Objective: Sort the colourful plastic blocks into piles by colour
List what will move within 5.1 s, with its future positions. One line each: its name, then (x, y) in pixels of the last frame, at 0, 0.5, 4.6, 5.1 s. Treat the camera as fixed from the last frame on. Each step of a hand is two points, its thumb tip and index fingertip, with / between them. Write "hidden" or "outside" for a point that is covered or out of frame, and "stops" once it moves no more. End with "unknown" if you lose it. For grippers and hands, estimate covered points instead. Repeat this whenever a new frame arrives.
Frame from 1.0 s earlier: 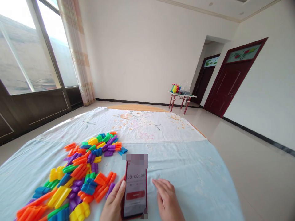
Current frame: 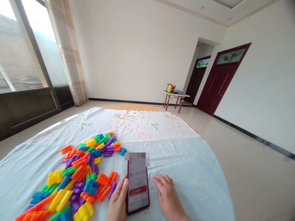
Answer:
heap of colourful plastic blocks: (82, 175) (82, 175) (88, 172) (100, 170)
left hand: (128, 179)/(128, 172) (128, 179)/(128, 172) (58, 165)/(57, 161) (82, 157)/(82, 154)

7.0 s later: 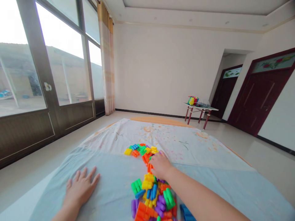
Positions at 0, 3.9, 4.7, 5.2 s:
heap of colourful plastic blocks: (152, 183) (171, 179) (166, 182) (168, 183)
left hand: (97, 175)/(94, 167) (168, 156)/(168, 155) (144, 182)/(143, 173) (147, 190)/(146, 178)
right hand: (151, 169)/(150, 166) (211, 203)/(203, 194) (179, 165)/(177, 164) (183, 161)/(179, 155)

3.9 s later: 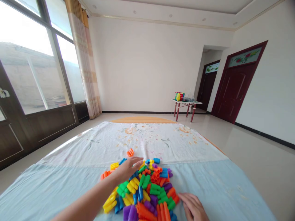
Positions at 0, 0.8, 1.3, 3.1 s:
heap of colourful plastic blocks: (142, 189) (139, 192) (140, 193) (142, 196)
left hand: (140, 162)/(143, 160) (110, 199)/(113, 187) (114, 208)/(116, 192) outside/(122, 193)
right hand: (185, 205)/(178, 196) (155, 169)/(154, 168) (159, 163)/(157, 157) outside

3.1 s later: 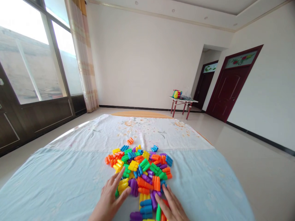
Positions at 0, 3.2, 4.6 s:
heap of colourful plastic blocks: (141, 172) (136, 172) (134, 171)
left hand: (126, 188)/(124, 169) (156, 220)/(160, 200) (111, 184)/(113, 177)
right hand: outside/(155, 195) (168, 175)/(164, 170) (162, 193)/(159, 178)

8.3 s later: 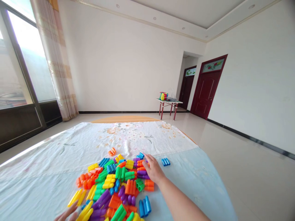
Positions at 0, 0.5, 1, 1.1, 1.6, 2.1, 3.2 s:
heap of colourful plastic blocks: (115, 187) (112, 189) (107, 200) stops
yellow two-peg plastic block: (137, 218) (137, 218) (137, 218) (137, 218) (137, 218) (137, 218) outside
right hand: (145, 162)/(145, 154) (131, 165)/(132, 159) (136, 172)/(136, 164) (135, 177)/(134, 169) (169, 191)/(167, 180) (175, 197)/(171, 186) outside/(140, 218)

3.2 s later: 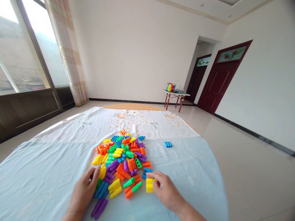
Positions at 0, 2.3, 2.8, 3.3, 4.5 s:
yellow two-peg plastic block: (150, 185) (183, 144) (180, 143) stops
right hand: (154, 184)/(145, 176) (185, 148)/(183, 141) (182, 147)/(181, 140) (182, 147)/(181, 142) (149, 179)/(145, 165)

